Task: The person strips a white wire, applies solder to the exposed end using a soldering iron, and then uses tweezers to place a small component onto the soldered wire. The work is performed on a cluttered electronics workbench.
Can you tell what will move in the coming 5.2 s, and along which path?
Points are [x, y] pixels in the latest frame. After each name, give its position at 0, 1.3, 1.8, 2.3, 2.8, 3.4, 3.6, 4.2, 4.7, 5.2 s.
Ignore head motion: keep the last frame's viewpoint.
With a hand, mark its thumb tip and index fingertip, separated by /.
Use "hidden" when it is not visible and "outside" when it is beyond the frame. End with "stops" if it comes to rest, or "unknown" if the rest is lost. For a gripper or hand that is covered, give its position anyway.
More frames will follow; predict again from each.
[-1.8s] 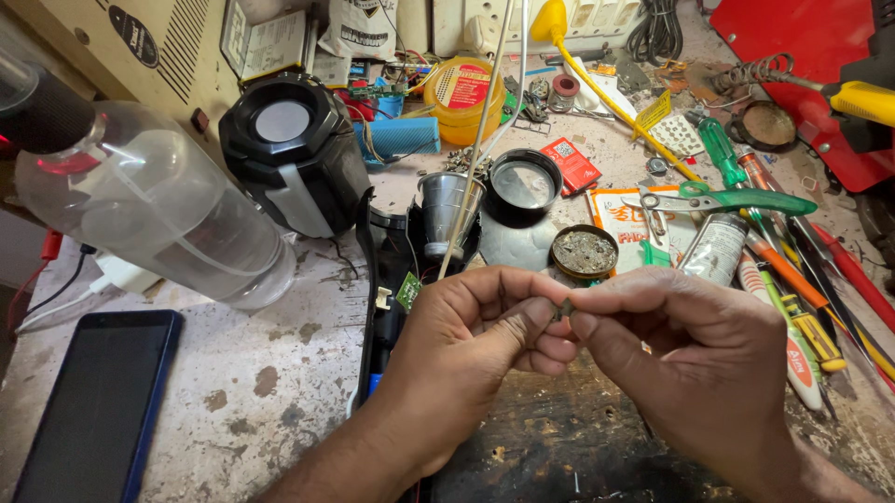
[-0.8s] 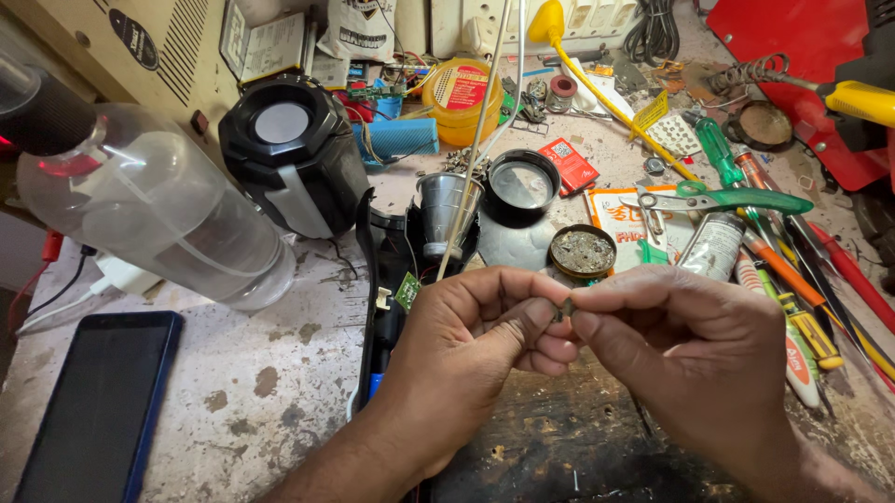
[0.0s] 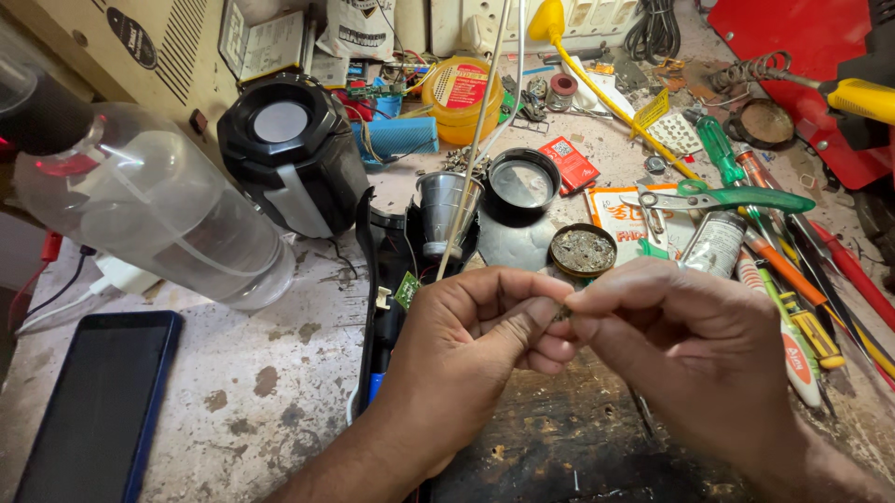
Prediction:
tiny green circuit board: [565, 310] [569, 306] [570, 305] [576, 304] [575, 306] [577, 302] [577, 302] [572, 300] [573, 298] [581, 292]
left hand: [553, 303]/[573, 300] [546, 310]/[547, 262] [550, 307]/[543, 282] [550, 309]/[541, 289] [550, 310]/[531, 295] [545, 305]/[512, 304] [544, 304]/[510, 303] [546, 302]/[513, 308] [542, 299]/[509, 302] [540, 293]/[518, 289]
right hand: [592, 328]/[585, 305] [591, 322]/[590, 299] [589, 322]/[579, 297] [596, 321]/[595, 297] [596, 323]/[588, 303] [591, 322]/[586, 303] [594, 322]/[590, 301] [586, 320]/[578, 301] [593, 320]/[589, 297] [602, 312]/[594, 289]

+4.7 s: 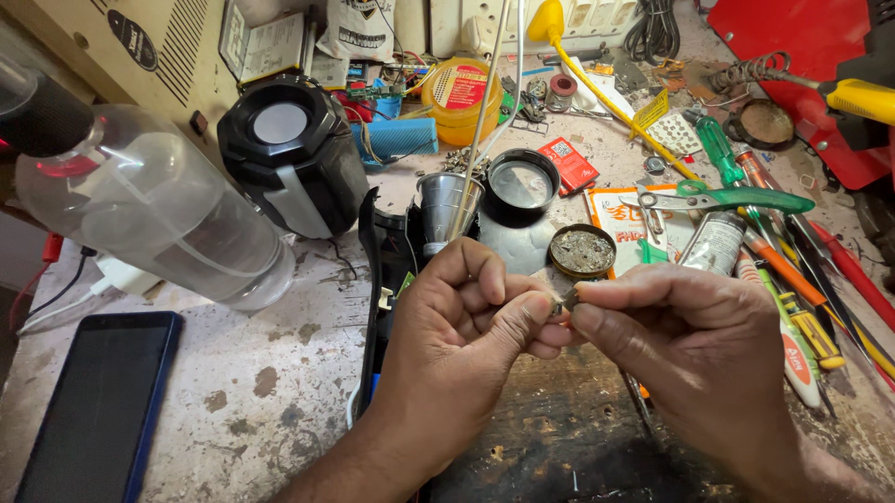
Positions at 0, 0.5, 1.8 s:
left hand: [539, 299]/[506, 302] [537, 292]/[516, 289] [556, 307]/[569, 297]

